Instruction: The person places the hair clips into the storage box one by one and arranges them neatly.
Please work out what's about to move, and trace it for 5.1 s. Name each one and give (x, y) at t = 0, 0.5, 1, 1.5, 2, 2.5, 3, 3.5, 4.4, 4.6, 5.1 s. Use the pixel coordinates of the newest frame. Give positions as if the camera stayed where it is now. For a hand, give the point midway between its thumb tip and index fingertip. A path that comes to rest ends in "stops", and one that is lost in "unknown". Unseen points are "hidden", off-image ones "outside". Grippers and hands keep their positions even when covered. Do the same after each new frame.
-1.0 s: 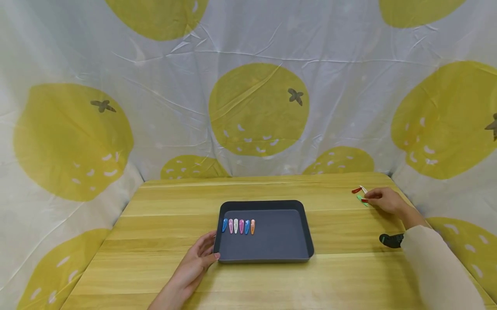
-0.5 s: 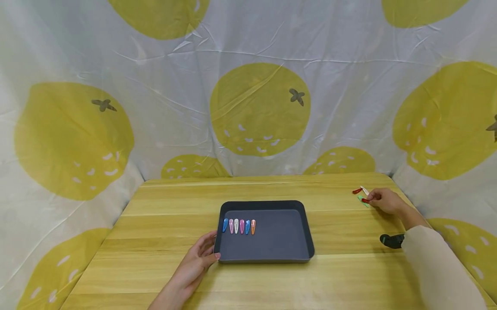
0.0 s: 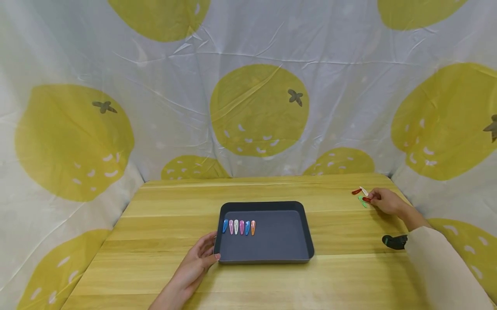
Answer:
red hair clip: (367, 200) (359, 194) (347, 194) (331, 197) (315, 201) (301, 205) (280, 208) (266, 216) (259, 227) stops
right hand: (367, 201) (356, 194) (343, 196) (326, 198) (310, 203) (295, 204) (274, 208) (260, 217) (252, 228) stops

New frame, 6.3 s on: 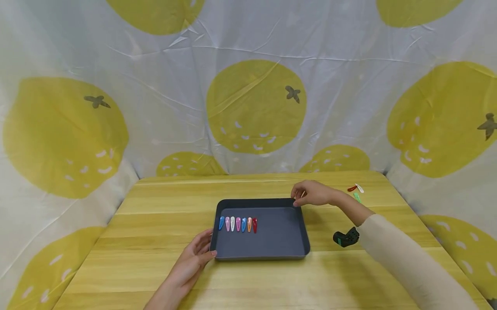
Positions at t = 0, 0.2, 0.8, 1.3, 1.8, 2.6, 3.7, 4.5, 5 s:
green hair clip: (357, 197) (357, 197) (357, 197) (357, 197) (357, 197) (356, 196) (325, 195) (307, 199) (294, 202)
right hand: (288, 203) (298, 197) (335, 187) (352, 192) (353, 196) (350, 193) (321, 193) (302, 198) (287, 200)

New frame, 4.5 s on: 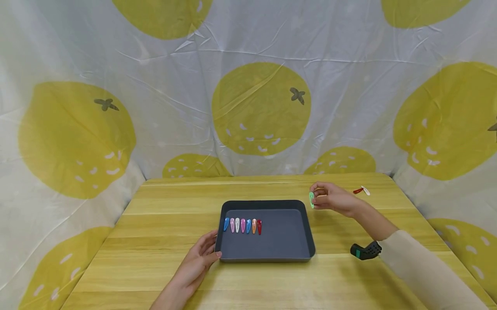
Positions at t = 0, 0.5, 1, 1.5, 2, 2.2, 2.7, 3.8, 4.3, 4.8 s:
green hair clip: (312, 200) (298, 203) (278, 209) (266, 224) stops
right hand: (306, 199) (291, 201) (272, 207) (262, 221) (260, 224) (259, 224) (264, 219) (305, 195) (327, 187) (347, 183)

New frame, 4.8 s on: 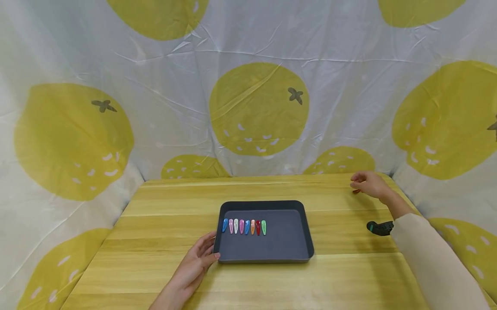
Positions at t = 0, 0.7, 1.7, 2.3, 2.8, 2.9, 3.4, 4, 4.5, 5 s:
red hair clip: (356, 192) (357, 191) (354, 194) (351, 196) (340, 197) (339, 197) (333, 197) (321, 198) (309, 203) (297, 206)
right hand: (346, 184) (350, 192) (349, 195) (344, 196) (333, 195) (332, 195) (326, 196) (314, 198) (302, 202) (291, 205)

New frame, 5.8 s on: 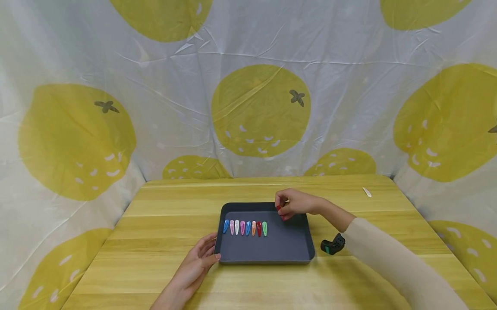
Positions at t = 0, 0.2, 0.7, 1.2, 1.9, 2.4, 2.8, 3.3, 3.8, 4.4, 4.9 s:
red hair clip: (280, 212) (276, 216) (271, 226) stops
right hand: (274, 212) (269, 215) (264, 224) (265, 225) (270, 221) (282, 209) (297, 197) (320, 185) (342, 183) (361, 189) (362, 193)

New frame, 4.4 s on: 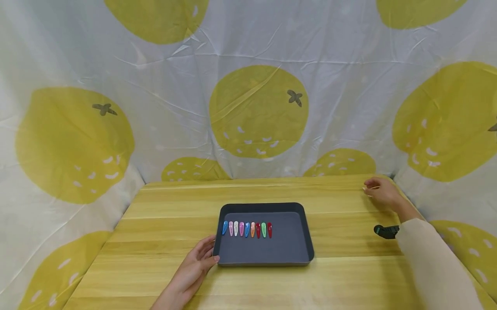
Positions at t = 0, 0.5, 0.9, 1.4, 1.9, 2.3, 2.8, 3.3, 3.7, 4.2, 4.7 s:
white hair clip: (367, 190) (365, 193) (363, 194) (358, 194) (344, 192) (333, 194) (313, 196) (285, 212) (279, 220) (275, 227) (274, 227)
right hand: (360, 188) (361, 193) (361, 193) (355, 195) (339, 196) (329, 197) (309, 200) (282, 216) (275, 224) (271, 229) (269, 227)

